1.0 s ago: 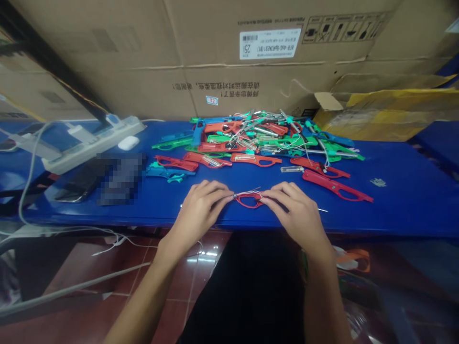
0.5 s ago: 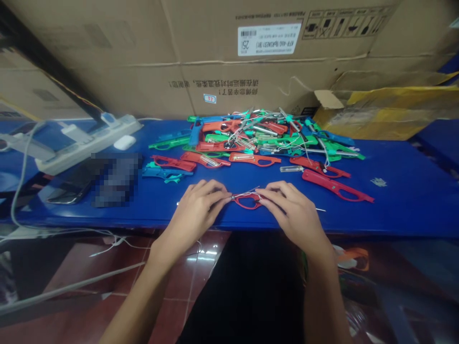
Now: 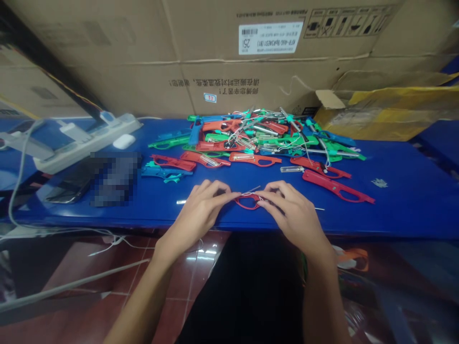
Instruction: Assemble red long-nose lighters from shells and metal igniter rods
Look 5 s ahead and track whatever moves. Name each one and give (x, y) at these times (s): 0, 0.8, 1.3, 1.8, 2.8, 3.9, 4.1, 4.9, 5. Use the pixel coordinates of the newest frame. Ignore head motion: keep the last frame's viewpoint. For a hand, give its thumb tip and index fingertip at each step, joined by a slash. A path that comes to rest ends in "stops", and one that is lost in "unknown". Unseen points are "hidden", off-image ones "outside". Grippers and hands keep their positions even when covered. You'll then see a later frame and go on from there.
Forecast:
red lighter shell half: (254, 201) (254, 201) (256, 201) (255, 201) (254, 200) (259, 193) (262, 192) stops
metal igniter rod with green collar and wires: (207, 200) (206, 200) (204, 203) (203, 203) (202, 204) (201, 204) (200, 204) stops
left hand: (227, 201)/(245, 193) (230, 202)/(245, 195) (250, 195)/(248, 195) (246, 193)/(248, 196) (240, 195)/(243, 197) stops
right hand: (261, 202)/(255, 195) (261, 200)/(255, 196) (261, 201)/(255, 197) (262, 201)/(255, 198) (258, 200)/(257, 200) (252, 206)/(251, 198) stops

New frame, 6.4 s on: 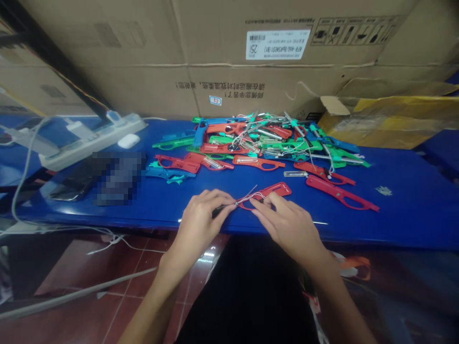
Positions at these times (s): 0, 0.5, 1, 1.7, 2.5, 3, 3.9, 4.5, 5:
metal igniter rod with green collar and wires: (207, 212) (208, 208) (203, 196) (208, 196) (208, 196) (208, 196) (207, 196) (210, 190) (210, 190)
green plastic trigger piece: hidden hidden hidden hidden hidden (263, 145) (250, 201) (250, 197) (252, 196)
thin screwdriver with dark handle: (316, 223) (318, 227) (323, 229) (323, 229) (323, 233) (334, 217) (298, 213) stops
left hand: (235, 206)/(238, 208) (234, 201)/(237, 202) (230, 197)/(233, 196) (240, 178)/(241, 172) (248, 147)/(247, 149) (269, 145)/(266, 147) (243, 198)/(246, 198) (248, 194)/(246, 195) (250, 194)/(245, 193)
right hand: (255, 212)/(253, 203) (257, 211)/(256, 198) (263, 208)/(260, 196) (261, 209)/(258, 196) (299, 208)/(291, 199) (312, 189)/(309, 178) (267, 205)/(262, 203) stops

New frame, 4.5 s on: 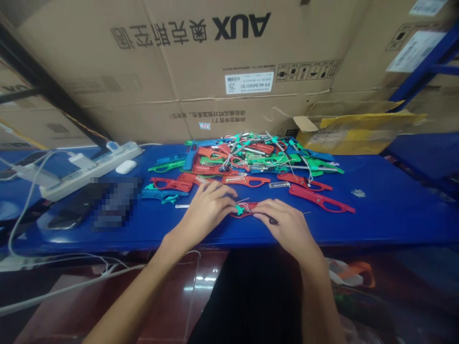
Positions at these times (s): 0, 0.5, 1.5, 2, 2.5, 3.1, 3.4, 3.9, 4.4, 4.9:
thin screwdriver with dark handle: (281, 219) (280, 219) (279, 218) (279, 219) (279, 218) (279, 218) (279, 218) (280, 219) (298, 213) (297, 213)
left hand: (237, 207)/(236, 209) (239, 207)/(235, 206) (237, 204)/(234, 204) (233, 202)/(236, 203) (234, 201)/(237, 201) (234, 201)/(236, 202) (234, 202)/(236, 204) (238, 210)/(237, 200) (221, 203)/(224, 199) (224, 207)/(226, 206)
right hand: (256, 213)/(251, 213) (256, 214)/(252, 214) (256, 214)/(253, 216) (257, 213)/(253, 215) (257, 213)/(254, 215) (255, 214)/(253, 216) (256, 214)/(253, 216) (256, 213)/(253, 209) (246, 216)/(244, 209) (248, 217)/(244, 211)

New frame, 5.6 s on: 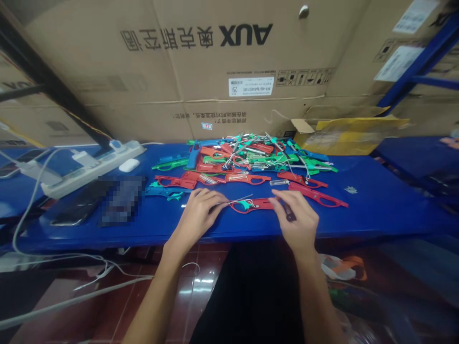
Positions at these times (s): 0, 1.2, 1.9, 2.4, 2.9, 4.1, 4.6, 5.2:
clear lighter gas tank: (237, 176) (237, 176) (237, 176) (239, 173) (245, 164) (244, 153) (244, 147) (255, 147)
thin screwdriver with dark handle: (288, 212) (320, 188) (314, 197) (354, 185) (359, 147) (340, 154) (314, 128) (292, 136)
small white plastic lever: hidden hidden hidden hidden hidden (324, 163) (299, 129) (271, 138)
left hand: (229, 204)/(229, 205) (228, 203)/(228, 196) (242, 173)/(238, 171) (242, 173)/(242, 174) (240, 167)/(241, 168) (244, 158)/(245, 155) (250, 151)/(245, 149) (256, 154)/(253, 153)
right hand: (272, 201)/(269, 192) (328, 189)/(325, 191) (303, 189)/(298, 194) (337, 171)/(325, 178) (338, 158)/(339, 161) (321, 167)/(325, 168) (298, 130)/(296, 127) (270, 138)/(273, 141)

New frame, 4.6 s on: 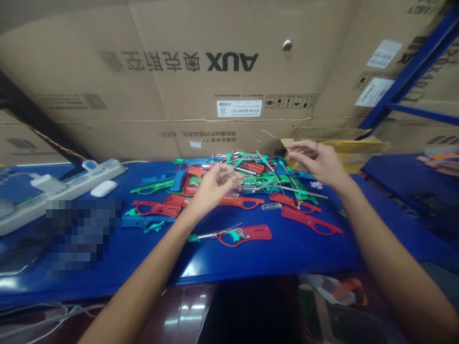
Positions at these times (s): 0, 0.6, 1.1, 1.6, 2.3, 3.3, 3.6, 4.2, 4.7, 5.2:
clear lighter gas tank: (232, 175) (244, 176) (247, 177) (244, 181) (241, 179) (242, 181) (242, 181) (241, 173) (247, 182) (263, 207)
thin screwdriver with dark handle: (305, 153) (282, 161) (283, 170) (279, 172) (279, 173) (282, 171) (283, 173) (274, 174) (274, 171) (283, 212)
small white plastic lever: (290, 153) (262, 163) (255, 173) (249, 179) (249, 176) (251, 180) (252, 180) (239, 171) (246, 188) (253, 205)
left hand: (240, 177)/(234, 175) (246, 181)/(243, 178) (246, 179)/(247, 185) (247, 181)/(251, 183) (244, 181)/(249, 179) (245, 186)/(249, 179) (247, 188)/(251, 180) (244, 180)/(244, 176) (249, 184)/(252, 170) (239, 197)/(237, 202)
right hand: (289, 154)/(286, 151) (260, 164)/(263, 166) (256, 172)/(256, 173) (252, 174)/(252, 178) (252, 174)/(251, 176) (252, 180)/(252, 182) (255, 179)/(253, 180) (250, 183)/(255, 176) (250, 186)/(253, 179) (258, 212)/(259, 206)

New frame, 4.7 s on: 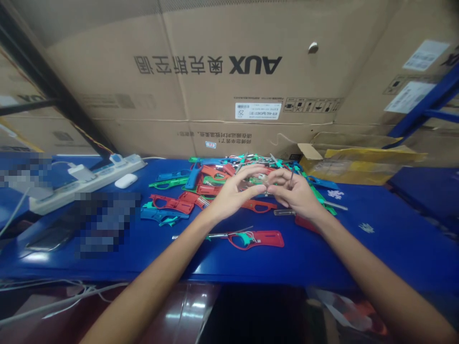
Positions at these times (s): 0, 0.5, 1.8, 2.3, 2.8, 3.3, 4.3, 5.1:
metal igniter rod with green collar and wires: (208, 236) (208, 236) (196, 238) (195, 236) (194, 238) stops
clear lighter gas tank: (264, 185) (279, 212) (260, 234) (260, 238) stops
thin screwdriver with dark handle: (292, 176) (299, 219) (278, 246) (280, 247) stops
small white plastic lever: (261, 191) (267, 209) (248, 232) (248, 236) stops
left hand: (265, 188)/(269, 173) (252, 199)/(249, 205) (240, 235)/(245, 233) (241, 240)/(245, 241) stops
right hand: (266, 189)/(268, 183) (272, 217)/(273, 211) (258, 240)/(256, 234) (258, 245)/(256, 239) (256, 245)/(254, 239) (257, 245)/(254, 238) (257, 246)/(250, 242) (260, 243)/(252, 236)

